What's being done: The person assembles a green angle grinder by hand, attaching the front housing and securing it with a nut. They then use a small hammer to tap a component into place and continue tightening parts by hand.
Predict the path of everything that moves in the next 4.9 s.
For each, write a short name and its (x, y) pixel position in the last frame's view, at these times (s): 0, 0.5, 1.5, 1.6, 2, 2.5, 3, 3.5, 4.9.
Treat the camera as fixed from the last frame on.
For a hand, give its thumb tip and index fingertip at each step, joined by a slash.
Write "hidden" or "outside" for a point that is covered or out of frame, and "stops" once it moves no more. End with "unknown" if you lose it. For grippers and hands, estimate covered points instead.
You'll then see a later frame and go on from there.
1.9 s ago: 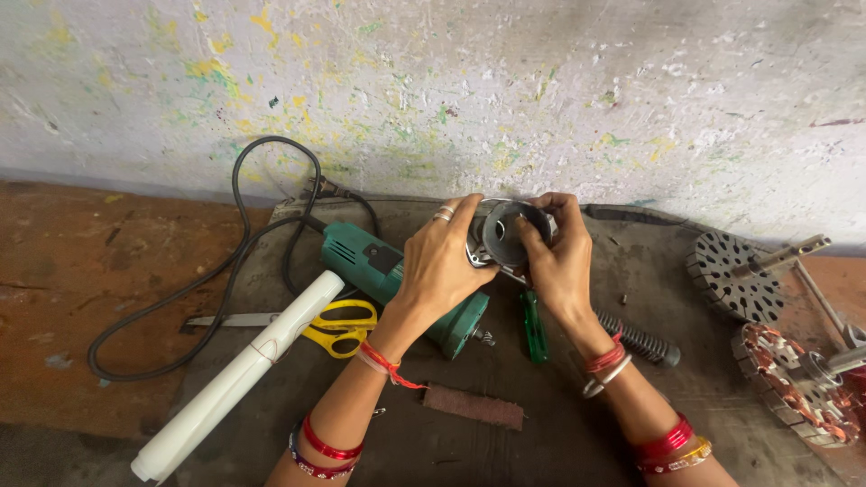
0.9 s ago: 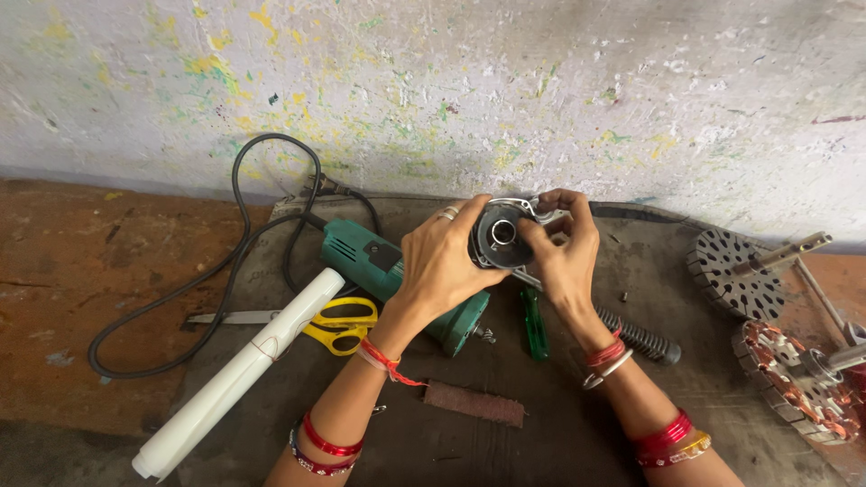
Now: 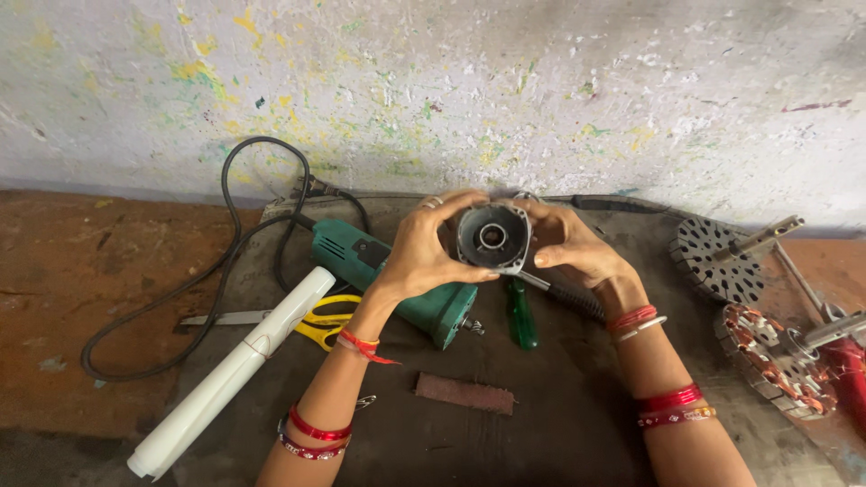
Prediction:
green angle grinder body: (387, 277) (387, 277) (387, 277) (398, 278) (401, 279) (380, 242) stops
silver metal gear housing: (495, 237) (503, 266) (522, 231) (525, 227) (533, 218) (546, 210) (506, 235) (498, 237) (496, 239)
black plastic baffle ring: (492, 237) (499, 265) (515, 225) (518, 221) (525, 213) (529, 208) (478, 238) (471, 240) (471, 239)
left hand: (491, 275)/(485, 201) (485, 308)/(506, 234) (421, 326)/(459, 249) (415, 336)/(454, 273) (426, 336)/(458, 274) (437, 265)/(433, 203) (444, 266)/(440, 207) (445, 269)/(441, 211) (465, 268)/(443, 203)
right hand: (532, 267)/(494, 205) (535, 305)/(486, 241) (532, 261)/(515, 204) (530, 259)/(516, 200) (538, 249)/(524, 190) (537, 249)/(535, 179) (488, 274)/(493, 198) (482, 276)/(485, 196) (485, 280)/(480, 197)

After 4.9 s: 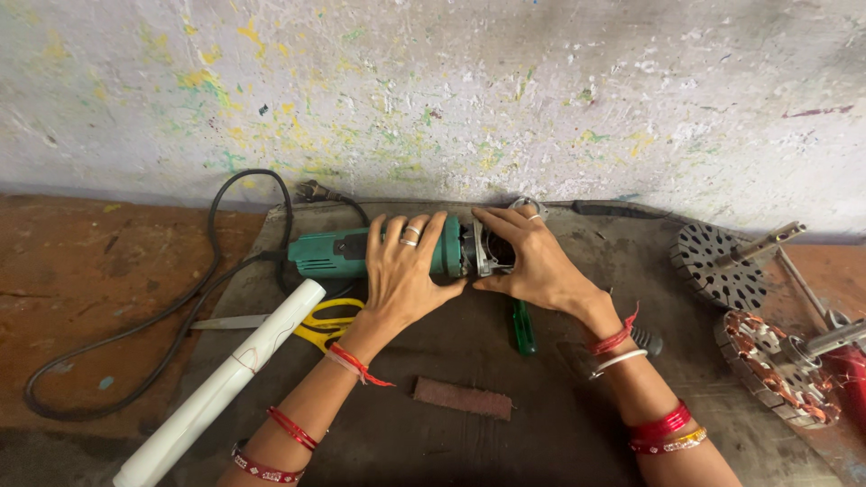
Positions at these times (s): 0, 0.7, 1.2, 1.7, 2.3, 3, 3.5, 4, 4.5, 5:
silver metal gear housing: (492, 249) (495, 245) (493, 247) (492, 251) (493, 251) (528, 239) (535, 239) (554, 244) stops
left hand: (463, 278)/(441, 213) (462, 278)/(442, 213) (460, 280)/(441, 212) (465, 281)/(447, 211) (463, 280)/(449, 213) (471, 280)/(449, 214) (474, 279)/(450, 214) (465, 288)/(450, 212) (446, 274)/(439, 215) (445, 275)/(440, 217)
right hand: (482, 289)/(478, 207) (474, 283)/(479, 207) (476, 288)/(477, 208) (478, 292)/(475, 211) (476, 294)/(477, 211) (511, 276)/(514, 197) (511, 262)/(530, 185) (473, 284)/(468, 213) stops

